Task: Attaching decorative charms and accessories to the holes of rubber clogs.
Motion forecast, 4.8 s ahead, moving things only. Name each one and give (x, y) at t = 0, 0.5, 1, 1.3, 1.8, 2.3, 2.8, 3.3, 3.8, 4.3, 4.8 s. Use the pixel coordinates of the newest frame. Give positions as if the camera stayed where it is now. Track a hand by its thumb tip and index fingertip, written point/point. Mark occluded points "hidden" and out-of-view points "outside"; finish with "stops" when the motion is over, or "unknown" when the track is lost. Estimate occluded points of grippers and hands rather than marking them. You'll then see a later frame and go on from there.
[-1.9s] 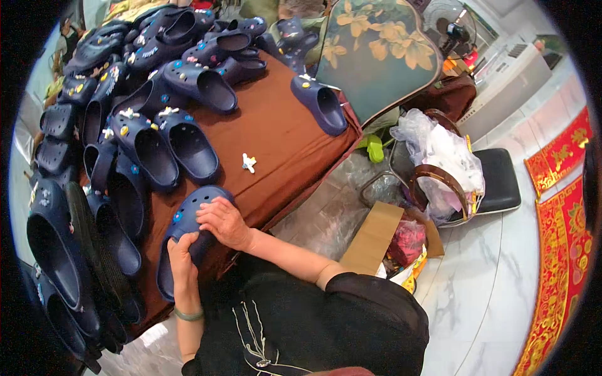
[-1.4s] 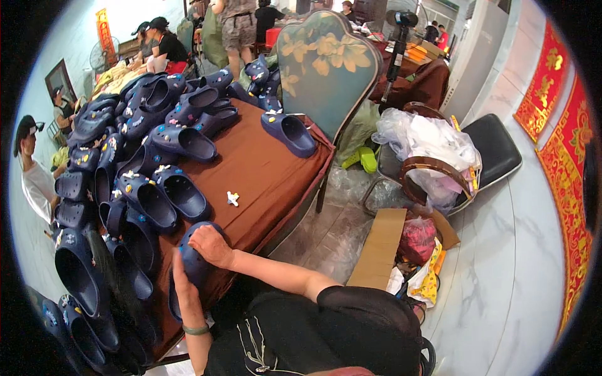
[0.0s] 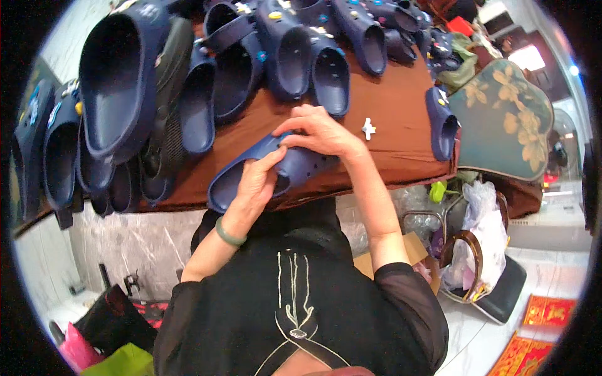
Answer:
navy rubber clog: (273, 169) (280, 161) (284, 157) (283, 157) (279, 157) (276, 161) (281, 163) (279, 159) (280, 159) (272, 161) (268, 164)
white long-eared character charm: (369, 129) (369, 129) (369, 129) (370, 127) (340, 128) (326, 135) (337, 145) (331, 134) (332, 138) (327, 142) (322, 134)
small blue flower charm: (288, 125) (288, 115) (335, 120) (358, 123) (389, 129) (389, 129) (389, 129) (389, 129) (387, 125) (323, 125) hidden
left hand: (283, 149)/(281, 136) (279, 141)/(281, 135) (279, 141)/(285, 137) (277, 138)/(282, 132) (294, 155)/(302, 153) (300, 160)/(309, 158) (309, 181)/(314, 171) (299, 156)/(308, 156) (295, 157)/(305, 154) (299, 159)/(304, 137) (280, 166)/(284, 154)
right hand: (286, 144)/(281, 132) (286, 111)/(289, 111) (389, 121)/(388, 117) (376, 125)/(379, 119) (341, 137)/(343, 125) (336, 145)/(333, 131) (338, 145)/(339, 122) (332, 128)/(332, 119) (385, 127)/(389, 122) (330, 128)/(330, 120) (281, 169)/(283, 159)

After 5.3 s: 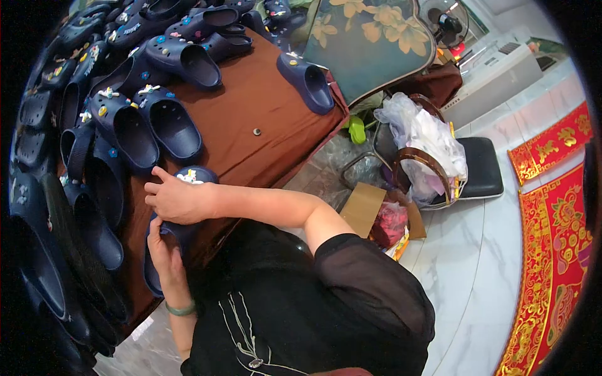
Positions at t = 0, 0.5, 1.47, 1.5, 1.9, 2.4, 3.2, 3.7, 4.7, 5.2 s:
navy rubber clog: (174, 228) (170, 233) (155, 227) (154, 229) stops
white long-eared character charm: (190, 177) (185, 183) (155, 179) (154, 179) stops
small round white charm: (257, 132) (257, 132) (243, 148) (239, 152) (165, 200) (163, 202) hidden hidden (164, 206) (160, 204)
left hand: (160, 216)/(166, 212) (152, 224)/(158, 215) (169, 226)/(163, 214) (170, 226)/(163, 213) (173, 228)/(168, 215) (173, 225)/(171, 214) (175, 224)/(176, 221) (173, 225)/(166, 212) (178, 229)/(171, 208) (176, 225)/(170, 208)
right hand: (169, 214)/(167, 208) (166, 212)/(161, 208) (244, 149)/(242, 141) (242, 154)/(240, 147) (169, 202)/(162, 191) (177, 209)/(162, 201) (169, 200)/(173, 186) (166, 205)/(169, 186) (171, 207)/(168, 204) (165, 204)/(168, 196)

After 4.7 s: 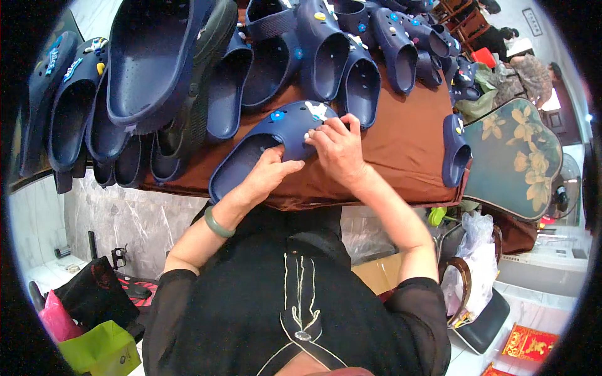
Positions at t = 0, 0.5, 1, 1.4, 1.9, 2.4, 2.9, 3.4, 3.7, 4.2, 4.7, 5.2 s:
navy rubber clog: (273, 146) (269, 142) (304, 130) (384, 64) (372, 29) stops
navy rubber clog: (455, 150) (455, 150) (455, 150) (455, 150) (455, 149) (411, 165) (363, 180) (311, 156) (294, 159) (296, 151) stops
white long-eared character charm: (317, 111) (318, 107) (335, 94) (396, 12) outside stops
small blue flower charm: (277, 117) (278, 115) (290, 111) (332, 53) (364, 15) stops
white long-eared character charm: (460, 123) (460, 123) (460, 123) (460, 123) (462, 125) (431, 141) (401, 149) (364, 159) (352, 147) stops
small yellow charm: (459, 131) (459, 131) (459, 131) (459, 131) (457, 130) (418, 144) (396, 156) (345, 138) (328, 134) (326, 126) stops
small pink and white charm: hidden hidden hidden hidden hidden (427, 168) (395, 190) (331, 174) (324, 173) (324, 168) stops
left hand: (303, 164)/(307, 143) (303, 160)/(305, 142) (306, 162)/(307, 142) (417, 66)/(411, 45) (392, 61)/(386, 50) (387, 181)/(388, 151) (358, 165)/(374, 147) (316, 137)/(306, 133) (334, 152)/(339, 148) (332, 134)/(337, 137) (387, 205)/(393, 184) (379, 197)/(387, 173)
right hand: (310, 143)/(311, 138) (307, 135)/(316, 132) (299, 186)/(315, 162) (356, 167)/(373, 158) (438, 168)/(448, 169) (378, 192)/(383, 197) (399, 161)/(403, 150) (347, 159)/(363, 134) (336, 152)/(350, 126) (375, 140)/(371, 134) (383, 137)/(381, 135) (380, 140)/(380, 138)

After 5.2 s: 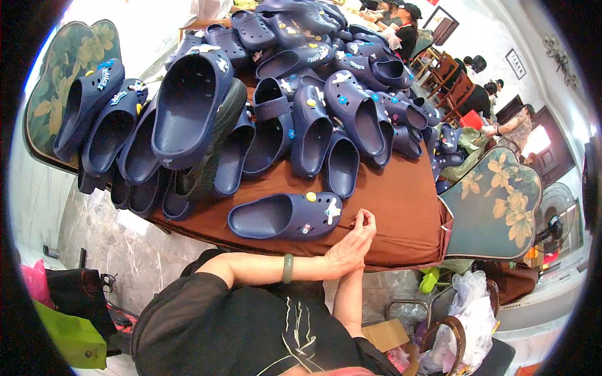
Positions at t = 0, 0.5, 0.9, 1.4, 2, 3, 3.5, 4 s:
left hand: (357, 260)/(364, 239) (363, 255)/(371, 234) (351, 266)/(359, 249) (351, 263)/(357, 240) (348, 257)/(353, 250) unknown

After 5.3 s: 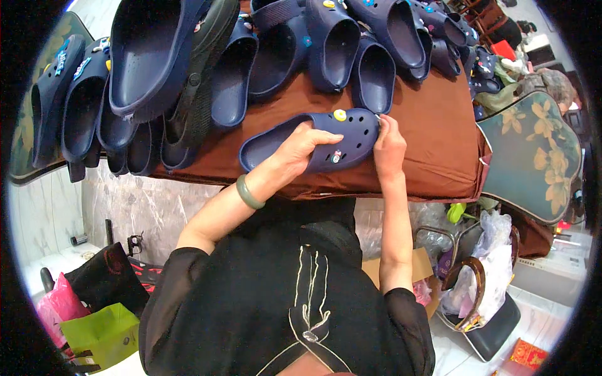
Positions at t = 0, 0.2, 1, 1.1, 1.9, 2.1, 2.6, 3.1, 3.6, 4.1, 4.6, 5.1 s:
white long-eared character charm: (378, 118) (382, 121) (397, 133) (397, 133) (397, 133) (397, 133) (397, 133) (394, 132) (373, 133) (363, 132) (365, 130) (367, 136)
small yellow charm: (340, 115) (339, 119) hidden hidden hidden hidden (384, 171) (402, 160) (418, 151) stops
small pink and white charm: (337, 156) (338, 160) (334, 159) (334, 158) (333, 158) hidden hidden hidden (410, 131) stops
left hand: (341, 139)/(346, 127) (340, 139)/(343, 126) (333, 142)/(336, 128) (333, 143)/(337, 128) (329, 129)/(334, 134) (329, 130)/(333, 131) (329, 130)/(334, 132) (332, 132)/(338, 133) (336, 135)/(344, 136) (337, 140)/(343, 141) (336, 150)/(343, 145) (335, 149)/(341, 146)
right hand: (378, 124)/(380, 117) (390, 126)/(393, 122) (334, 113)/(333, 111) (334, 113)/(334, 111) (322, 166)/(342, 140) (324, 159)/(336, 149) (374, 155)/(383, 157) (395, 136)/(400, 126) (372, 144)/(378, 132) (361, 148)/(373, 132) (365, 145)/(373, 131) (413, 151)/(419, 147)

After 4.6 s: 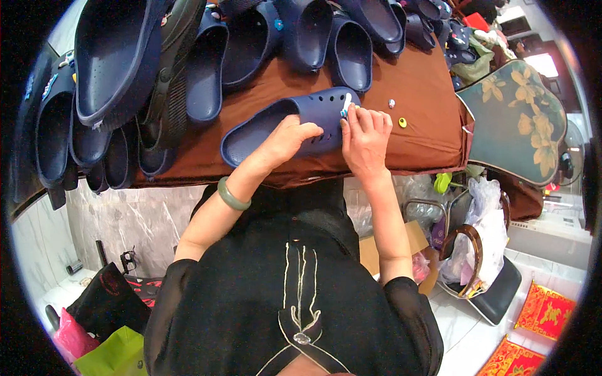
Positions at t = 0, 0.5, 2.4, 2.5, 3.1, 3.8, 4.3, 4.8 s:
navy rubber clog: (292, 126) (291, 127) (291, 126) (292, 126) (293, 126) (296, 123) (302, 125) (322, 141)
white long-eared character charm: (347, 105) (350, 111) (347, 108) (349, 108) (351, 109) (353, 107) (350, 110) (373, 112)
small yellow charm: (403, 122) (401, 124) (321, 98) (323, 98) (324, 98) (325, 97) (326, 99) (345, 109)
small pink and white charm: (391, 103) (391, 103) hidden hidden hidden (321, 137) (339, 143) (355, 150)
left hand: (319, 130)/(326, 123) (318, 129)/(324, 125) (314, 129)/(319, 121) (313, 129)/(318, 121) (311, 116)/(310, 124) (317, 128)/(309, 132) (308, 134)/(308, 131) (340, 131)/(345, 145)
right hand: (348, 121)/(355, 106) (396, 123)/(401, 118) (359, 95)/(358, 89) (371, 89)/(370, 84) (345, 137)/(352, 129) (318, 155)/(323, 139) (315, 158)/(319, 141) (330, 173)/(357, 152)

